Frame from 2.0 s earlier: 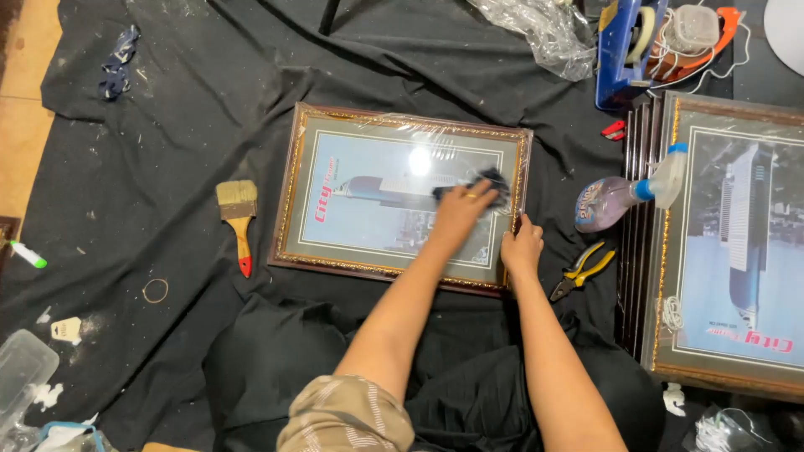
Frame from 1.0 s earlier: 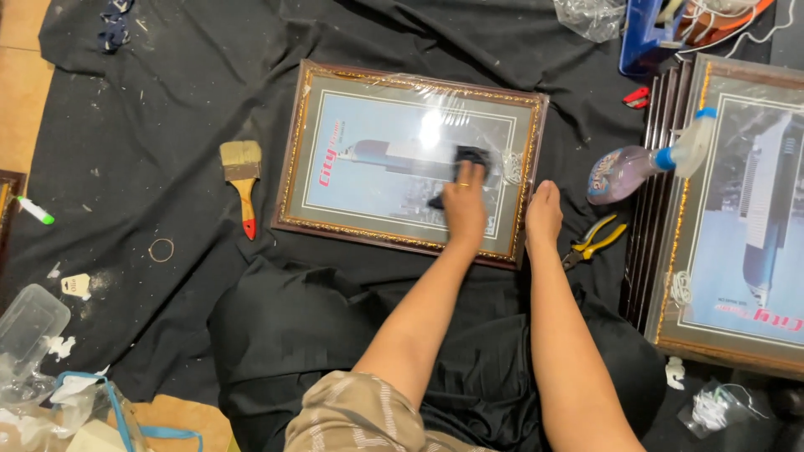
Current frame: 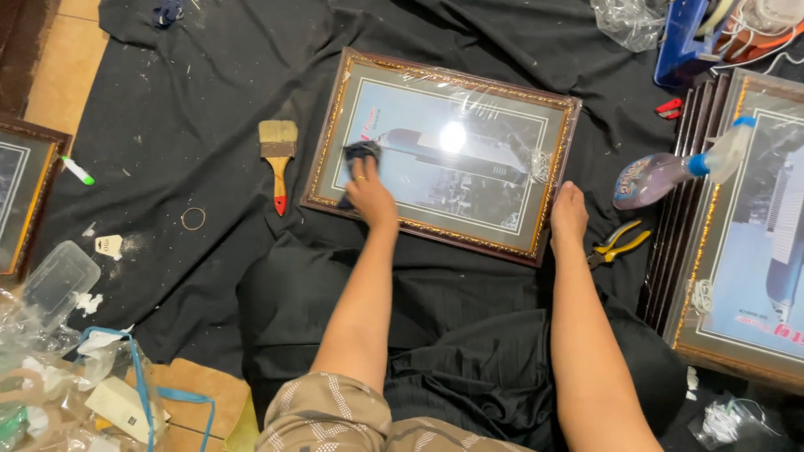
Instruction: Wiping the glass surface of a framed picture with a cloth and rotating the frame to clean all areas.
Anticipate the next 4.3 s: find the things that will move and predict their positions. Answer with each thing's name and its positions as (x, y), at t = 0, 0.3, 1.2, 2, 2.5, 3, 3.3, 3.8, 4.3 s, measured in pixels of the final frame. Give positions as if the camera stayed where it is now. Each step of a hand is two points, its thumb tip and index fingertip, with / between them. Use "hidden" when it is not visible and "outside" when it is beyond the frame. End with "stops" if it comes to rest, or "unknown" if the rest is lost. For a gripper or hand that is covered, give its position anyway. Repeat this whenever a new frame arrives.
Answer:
dark blue wiping cloth: (361, 158) (499, 195) (332, 174) (519, 240) (357, 182) (327, 167) (327, 170) (348, 99) (379, 86)
left hand: (370, 178)/(371, 160) (494, 218)/(508, 200) (329, 186)/(334, 185) (526, 262)/(532, 256) (353, 190)/(362, 184) (327, 183)/(326, 176) (325, 187)/(326, 179) (362, 114)/(353, 98) (388, 97)/(387, 84)
right hand: (569, 182)/(569, 187) (572, 183)/(569, 189) (566, 186)/(564, 191) (570, 191)/(566, 196) (565, 193)/(566, 196) (545, 192)/(561, 191) (537, 199)/(557, 192) (542, 199)/(557, 191) (544, 199)/(555, 193)

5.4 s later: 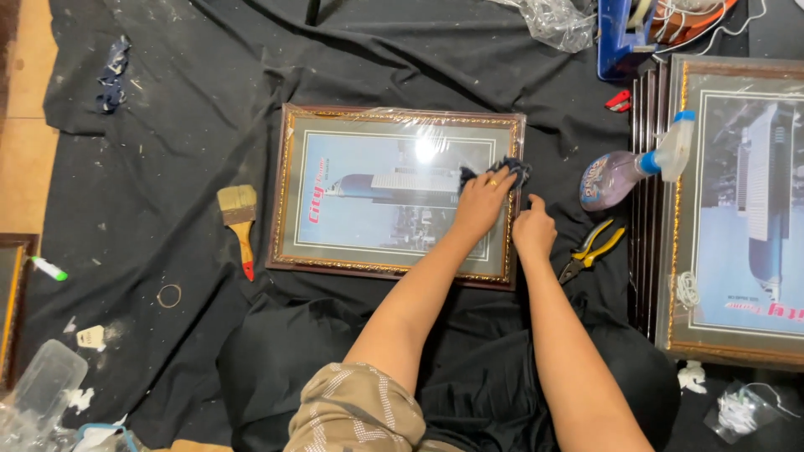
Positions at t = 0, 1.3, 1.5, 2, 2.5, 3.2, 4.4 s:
dark blue wiping cloth: (500, 175) (454, 127) (445, 196) (431, 186) (419, 136) (397, 164) (367, 118)
left hand: (499, 189)/(514, 176) (452, 143)/(465, 131) (437, 208)/(454, 201) (423, 197)/(437, 190) (411, 154)/(426, 138) (387, 184)/(402, 165) (364, 140)/(369, 118)
right hand: (530, 213)/(532, 198) (520, 214)/(517, 200) (521, 214)/(519, 200) (520, 215)/(519, 202) (518, 212)/(519, 199) (511, 216)/(518, 202) (496, 222)/(506, 198)

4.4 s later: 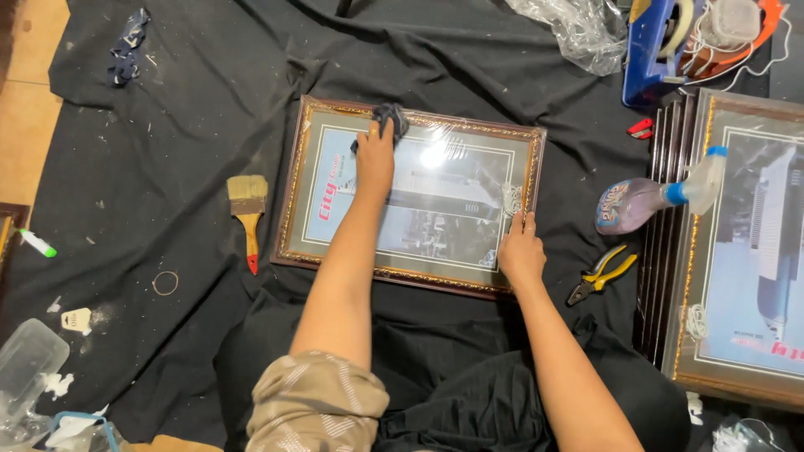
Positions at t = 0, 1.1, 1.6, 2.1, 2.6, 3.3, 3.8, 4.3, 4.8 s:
framed tower picture with brown and gold border: (410, 197) (411, 195) (413, 197) (412, 194) (415, 197) (411, 195) (405, 204) (407, 207) (411, 218)
dark blue wiping cloth: (387, 123) (369, 125) (325, 236) (339, 124) (301, 220) (314, 116) (291, 201) (328, 252) (425, 284)
left hand: (382, 144)/(389, 122) (362, 141)/(372, 122) (306, 256)/(331, 237) (332, 144)/(342, 122) (284, 249)/(300, 218) (313, 137)/(313, 114) (292, 218)/(291, 196) (341, 262)/(325, 251) (410, 267)/(408, 245)
right hand: (507, 239)/(519, 216) (506, 239)/(519, 214) (508, 239)/(519, 215) (506, 239)/(519, 213) (506, 238)/(517, 213) (506, 237)/(518, 213) (503, 239)/(512, 214) (503, 246)/(512, 217) (436, 272)/(445, 266)

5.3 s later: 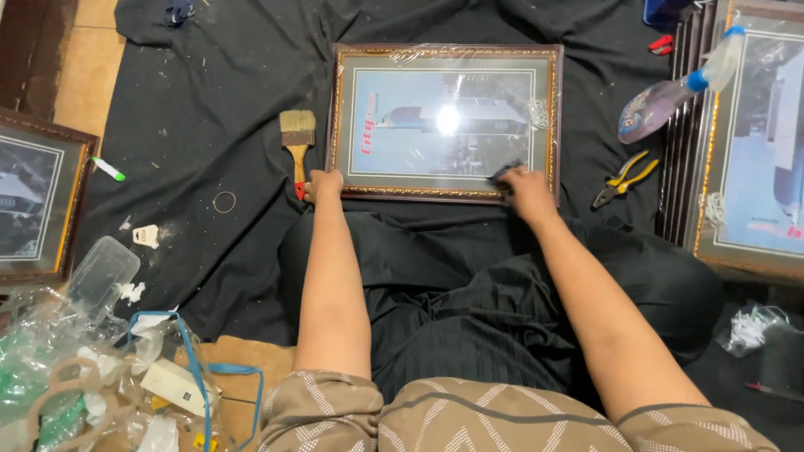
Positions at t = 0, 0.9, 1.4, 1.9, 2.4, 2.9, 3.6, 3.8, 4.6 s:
dark blue wiping cloth: (506, 178) (556, 178) (562, 170) (484, 178) (383, 189) (339, 175) (337, 172) (395, 183) (535, 191)
left hand: (333, 173)/(317, 178) (331, 157)/(322, 169) (324, 145)/(336, 149) (328, 157)/(341, 163) (324, 160)/(337, 164) (297, 160)/(337, 163) (291, 159)/(337, 170) (296, 154)/(344, 158) (299, 154)/(343, 152)
right hand: (509, 197)/(501, 178) (557, 186)/(566, 171) (564, 181)/(571, 170) (490, 192)/(482, 187) (398, 204)/(383, 197) (346, 193)/(327, 184) (345, 191)/(329, 183) (408, 197)/(394, 194) (543, 196)/(543, 186)

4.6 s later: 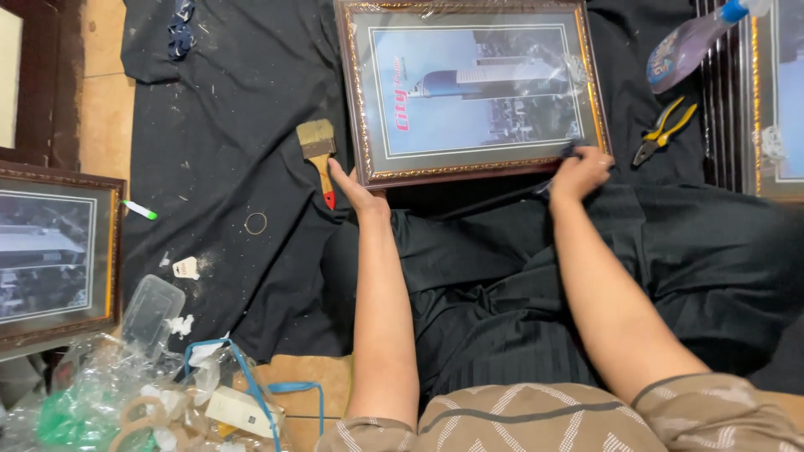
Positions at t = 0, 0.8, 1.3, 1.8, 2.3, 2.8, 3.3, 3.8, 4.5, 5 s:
dark blue wiping cloth: (568, 158) (592, 154) (591, 159) (509, 164) (368, 164) (377, 168) (455, 165) (584, 152) (588, 153) (458, 163)
right hand: (577, 161)/(576, 151) (610, 152)/(613, 142) (604, 163)/(609, 154) (517, 172)/(522, 159) (376, 186)/(364, 178) (386, 179)/(375, 177) (467, 176)/(456, 173) (587, 163)/(588, 151) (595, 163)/(597, 153) (465, 180)/(457, 162)

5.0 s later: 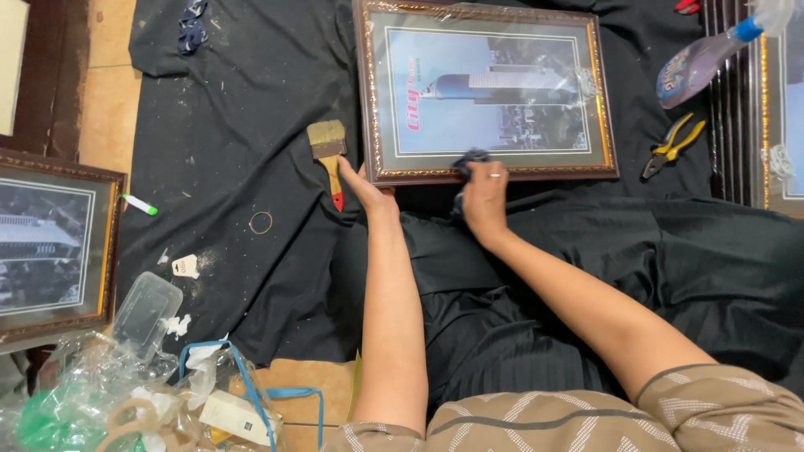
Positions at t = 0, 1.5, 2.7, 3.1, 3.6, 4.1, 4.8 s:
dark blue wiping cloth: (470, 168) (522, 164) (371, 162) (479, 155) (612, 155) (592, 174) (635, 189)
left hand: (337, 158)/(374, 150) (337, 160)/(377, 151) (347, 159)/(377, 152) (337, 162)/(375, 152) (343, 153)/(370, 152) (364, 137)/(365, 136) (344, 148)/(360, 132)
right hand: (476, 186)/(469, 167) (529, 175)/(521, 169) (397, 176)/(382, 169) (485, 166)/(476, 161) (620, 158)/(622, 148) (603, 139)/(604, 153) (645, 126)/(620, 124)

